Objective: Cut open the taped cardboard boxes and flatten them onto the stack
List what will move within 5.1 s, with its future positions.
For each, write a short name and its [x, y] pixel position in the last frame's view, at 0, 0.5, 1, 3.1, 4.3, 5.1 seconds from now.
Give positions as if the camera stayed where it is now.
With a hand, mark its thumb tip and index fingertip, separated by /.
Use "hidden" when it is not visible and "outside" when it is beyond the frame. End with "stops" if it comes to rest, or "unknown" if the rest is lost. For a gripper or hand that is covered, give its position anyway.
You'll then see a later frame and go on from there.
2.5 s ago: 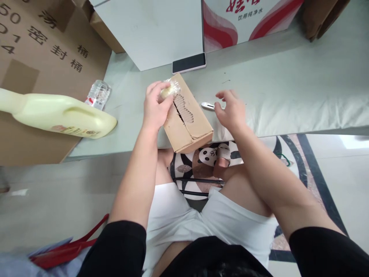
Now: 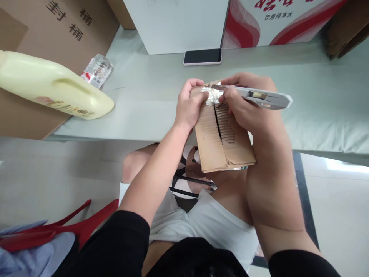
small cardboard box with torn surface: [224, 129] [223, 130] [224, 130] hidden [206, 103] [179, 102]
white utility knife: [257, 96] [252, 98] [256, 98] [280, 84] hidden [231, 94]
right hand: [224, 90]/[217, 90] [223, 91]/[217, 92] [223, 94]/[218, 96] [252, 71]/[248, 67] [236, 91]/[223, 87] [214, 117]/[212, 113]

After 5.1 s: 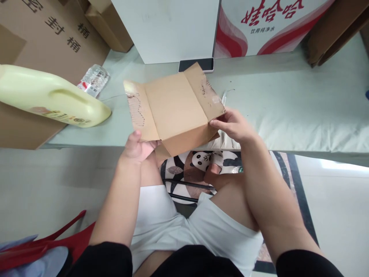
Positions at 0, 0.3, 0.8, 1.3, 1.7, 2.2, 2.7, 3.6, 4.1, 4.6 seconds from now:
small cardboard box with torn surface: [175, 109] [176, 111] [178, 112] [175, 121] [166, 121] [179, 144] [162, 93] hidden hidden outside
left hand: [140, 125]/[154, 114] [137, 116]/[160, 121] unknown
right hand: [208, 123]/[207, 118] [205, 131]/[202, 109] [216, 107]/[210, 107] [222, 112]/[210, 106] [222, 127]/[206, 128] [217, 122]/[207, 119] [257, 91]/[231, 94] unknown

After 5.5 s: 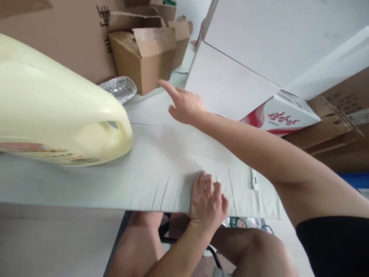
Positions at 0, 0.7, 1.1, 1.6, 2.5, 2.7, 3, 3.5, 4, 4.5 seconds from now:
small cardboard box with yellowish tape: [144, 55] [178, 79] [213, 168] [225, 164] [242, 156] [228, 164] [226, 167] [221, 177] [225, 182] [235, 192]
white utility knife: [254, 178] [254, 178] [254, 178] [254, 178] [254, 178] [254, 178] [254, 178] [261, 166] [325, 172] outside
left hand: [220, 193]/[217, 185] [219, 193]/[221, 197] [217, 193]/[200, 170] unknown
right hand: [176, 105]/[161, 84] [198, 92]/[203, 71] [280, 184]/[293, 174] [290, 197]/[280, 186] [313, 193]/[306, 162] [293, 190]/[282, 163] [292, 194]/[278, 167] [257, 177]/[249, 168] [307, 166]/[300, 159] [346, 183]/[328, 179]

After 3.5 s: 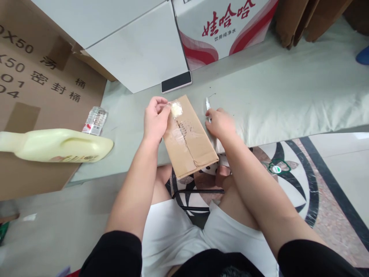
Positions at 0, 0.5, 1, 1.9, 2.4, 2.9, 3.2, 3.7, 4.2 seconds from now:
small cardboard box with yellowish tape: [189, 137] [192, 139] [201, 145] [202, 146] [202, 146] [202, 145] [203, 145] [202, 147] [201, 148]
white utility knife: [208, 109] [225, 83] [223, 98] [210, 96] [207, 102] [213, 96] [212, 102] [206, 116] [205, 129]
left hand: [169, 108]/[167, 103] [169, 108]/[168, 109] [177, 106]/[175, 111] [178, 109]/[175, 110] [178, 111]/[174, 110] [177, 112]/[174, 110] [178, 111]/[175, 110] [180, 113]/[176, 111] [180, 114]/[178, 112]
right hand: [210, 121]/[206, 116] [213, 87]/[210, 82] [185, 99]/[188, 101] [184, 106]/[185, 110] [183, 110]/[184, 113] [185, 110]/[189, 115] [187, 109]/[185, 112] [187, 118]/[185, 117] [192, 126]/[186, 119]

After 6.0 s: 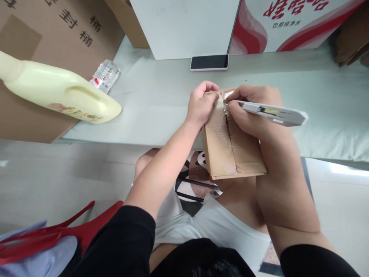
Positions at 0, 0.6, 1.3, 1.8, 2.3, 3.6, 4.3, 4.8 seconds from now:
small cardboard box with yellowish tape: [234, 138] [233, 138] [233, 139] [234, 139] [234, 138] [239, 139] [229, 135] [223, 135]
white utility knife: [270, 112] [268, 116] [271, 111] [271, 112] [277, 106] [307, 103] [292, 111] [292, 110]
left hand: [214, 98]/[217, 93] [215, 98]/[217, 94] [214, 99]/[217, 93] [215, 99]/[217, 93] [215, 98]/[217, 93] [228, 132]/[234, 90] [223, 128]/[227, 85] [207, 109]/[191, 81]
right hand: [229, 104]/[225, 105] [231, 108]/[225, 108] [229, 107]/[227, 111] [230, 108]/[227, 111] [230, 110]/[229, 112] [247, 105]/[241, 103] [245, 102]/[238, 97] [245, 100]/[239, 97]

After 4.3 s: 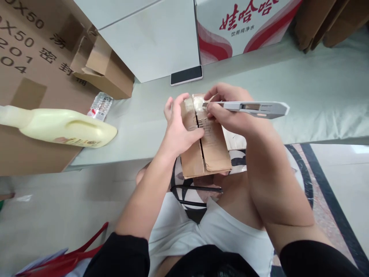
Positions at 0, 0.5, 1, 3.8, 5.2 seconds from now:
small cardboard box with yellowish tape: [205, 138] [195, 140] [184, 136] [140, 146] [185, 92]
white utility knife: [249, 108] [249, 107] [253, 102] [212, 112] hidden
left hand: [199, 132]/[191, 96] [171, 121]/[158, 100] [152, 138]/[143, 121] unknown
right hand: [208, 108]/[202, 104] [207, 106]/[203, 104] [237, 82]/[235, 85] [199, 136]/[189, 141] [230, 97]/[232, 97]

